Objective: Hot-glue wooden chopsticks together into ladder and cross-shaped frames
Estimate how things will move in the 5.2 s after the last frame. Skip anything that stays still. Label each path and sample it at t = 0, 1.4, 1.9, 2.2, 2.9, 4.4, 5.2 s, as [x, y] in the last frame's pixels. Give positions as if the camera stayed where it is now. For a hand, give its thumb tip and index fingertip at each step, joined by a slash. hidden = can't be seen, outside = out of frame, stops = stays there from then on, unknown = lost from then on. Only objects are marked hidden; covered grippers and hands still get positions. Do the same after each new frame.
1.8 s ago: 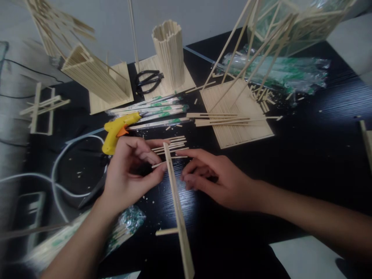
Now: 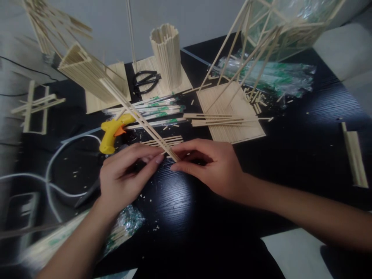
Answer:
chopstick rail with short crosspiece: [139, 120] [112, 136] [112, 137] [113, 137] [123, 133] [126, 134] [118, 142]
left hand: [160, 160]/[164, 152] [160, 164]/[161, 159] [159, 164]/[159, 160] [159, 165]/[161, 159] [162, 163]/[164, 160] [161, 163]/[163, 157] [159, 161]/[156, 146]
right hand: [170, 170]/[170, 153] [179, 163]/[167, 159] [178, 164]/[164, 161] [180, 164]/[165, 157] [177, 163]/[163, 162] [175, 163]/[166, 145] [172, 170]/[169, 164]

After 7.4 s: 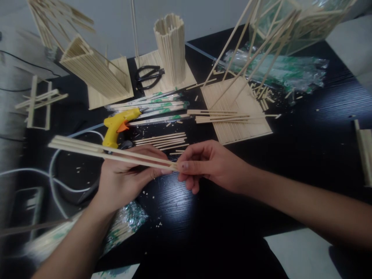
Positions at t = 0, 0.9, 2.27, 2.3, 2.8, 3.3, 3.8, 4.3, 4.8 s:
chopstick rail with short crosspiece: [115, 154] [127, 143] [138, 139] [138, 139] [136, 138] [163, 104] [163, 106] [165, 120] [153, 149]
left hand: [170, 169]/[173, 165] [170, 163]/[173, 159] [172, 162]/[173, 156] [172, 162]/[173, 157] [172, 161]/[173, 157] [154, 145]/[149, 158] [149, 138]/[152, 143] [133, 134]/[139, 159] [155, 151]/[166, 137]
right hand: [175, 167]/[179, 170] [172, 162]/[177, 165] [171, 162]/[178, 168] [171, 163]/[177, 168] [172, 161]/[178, 167] [186, 137]/[188, 148] [184, 141]/[187, 149] [179, 153]/[183, 157] [174, 174]/[173, 178]

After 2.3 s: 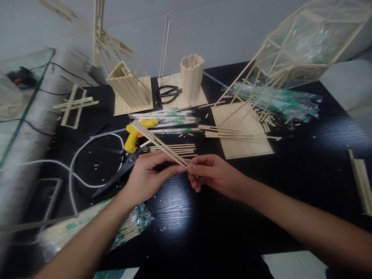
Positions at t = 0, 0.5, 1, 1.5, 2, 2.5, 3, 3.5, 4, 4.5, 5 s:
chopstick rail with short crosspiece: [160, 145] [159, 144] [184, 120] [184, 121] [184, 132] [172, 154] [166, 152] [169, 151] [168, 149] [165, 144] [164, 152]
left hand: [186, 168]/[187, 163] [185, 167]/[187, 164] [174, 151]/[166, 162] [169, 145]/[169, 149] [158, 140]/[157, 162] [175, 156]/[183, 146] [173, 150]/[174, 157] [179, 158]/[178, 159] [180, 164]/[183, 160] [176, 158]/[175, 146] [175, 152]/[177, 160]
right hand: [186, 168]/[189, 174] [187, 167]/[190, 173] [201, 148]/[200, 157] [199, 151]/[199, 158] [193, 160]/[195, 165] [189, 177]/[186, 182] [184, 173]/[177, 169] [180, 178]/[179, 175] [183, 175]/[186, 170] [227, 139]/[225, 137] [229, 136]/[227, 138]

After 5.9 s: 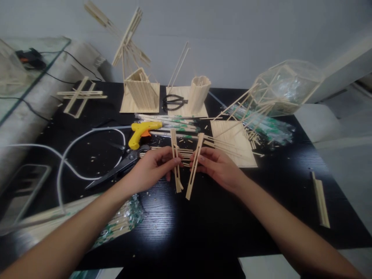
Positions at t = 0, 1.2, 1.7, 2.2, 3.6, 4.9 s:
plain chopstick rail: [195, 166] [203, 161] [202, 162] [200, 163] [212, 157] [207, 162]
left hand: [183, 159]/[185, 160] [186, 165]/[180, 167] [186, 168]/[179, 169] [187, 169]/[181, 170] [184, 170]/[185, 162] [180, 174]/[183, 166]
right hand: [196, 156]/[193, 155] [198, 158]/[196, 156] [196, 159]/[195, 157] [195, 161]/[194, 158] [198, 169]/[198, 156] [196, 172]/[189, 164]

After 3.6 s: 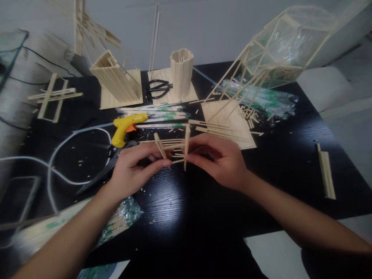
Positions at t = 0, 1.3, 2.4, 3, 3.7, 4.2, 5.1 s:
chopstick rail with short crosspiece: [162, 149] [159, 155] [147, 154] [145, 154] [144, 154] [147, 156] [154, 158]
plain chopstick rail: [187, 147] [183, 152] [169, 153] [167, 153] [166, 152] [170, 152] [178, 154]
right hand: [185, 160]/[182, 146] [187, 163]/[178, 155] [184, 163]/[182, 159] [186, 162]/[180, 164] [185, 161]/[185, 167] stops

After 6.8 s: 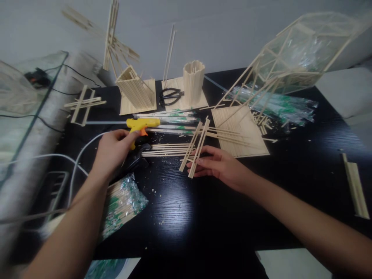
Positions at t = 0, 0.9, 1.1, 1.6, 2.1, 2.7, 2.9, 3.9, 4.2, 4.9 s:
chopstick rail with short crosspiece: [191, 146] [192, 148] [192, 151] [191, 152] [191, 154] [191, 154] [191, 154] [192, 153] stops
plain chopstick rail: [199, 148] [198, 152] [197, 153] [194, 152] [195, 151] [196, 150] [196, 150] [197, 145] [199, 142] [203, 138]
yellow hot glue gun: [140, 126] [127, 120] [120, 121] [132, 127] [154, 155] [159, 158] [160, 158] [159, 158] [143, 136] [153, 130]
left hand: [140, 131]/[135, 143] [139, 139]/[143, 130] [134, 136]/[144, 129] [147, 137]/[150, 140] [159, 163]/[157, 173] [164, 166]/[157, 177] [163, 168]/[156, 176] [165, 170]/[161, 175] [150, 145]/[149, 150] [157, 135]/[153, 142]
right hand: [195, 161]/[192, 155] [194, 163]/[190, 160] [193, 165]/[190, 161] [192, 164]/[187, 159] [192, 173]/[188, 158] [192, 178]/[188, 157] [192, 178]/[187, 157] [193, 177]/[189, 151] [194, 173]/[190, 149] [195, 169]/[194, 145]

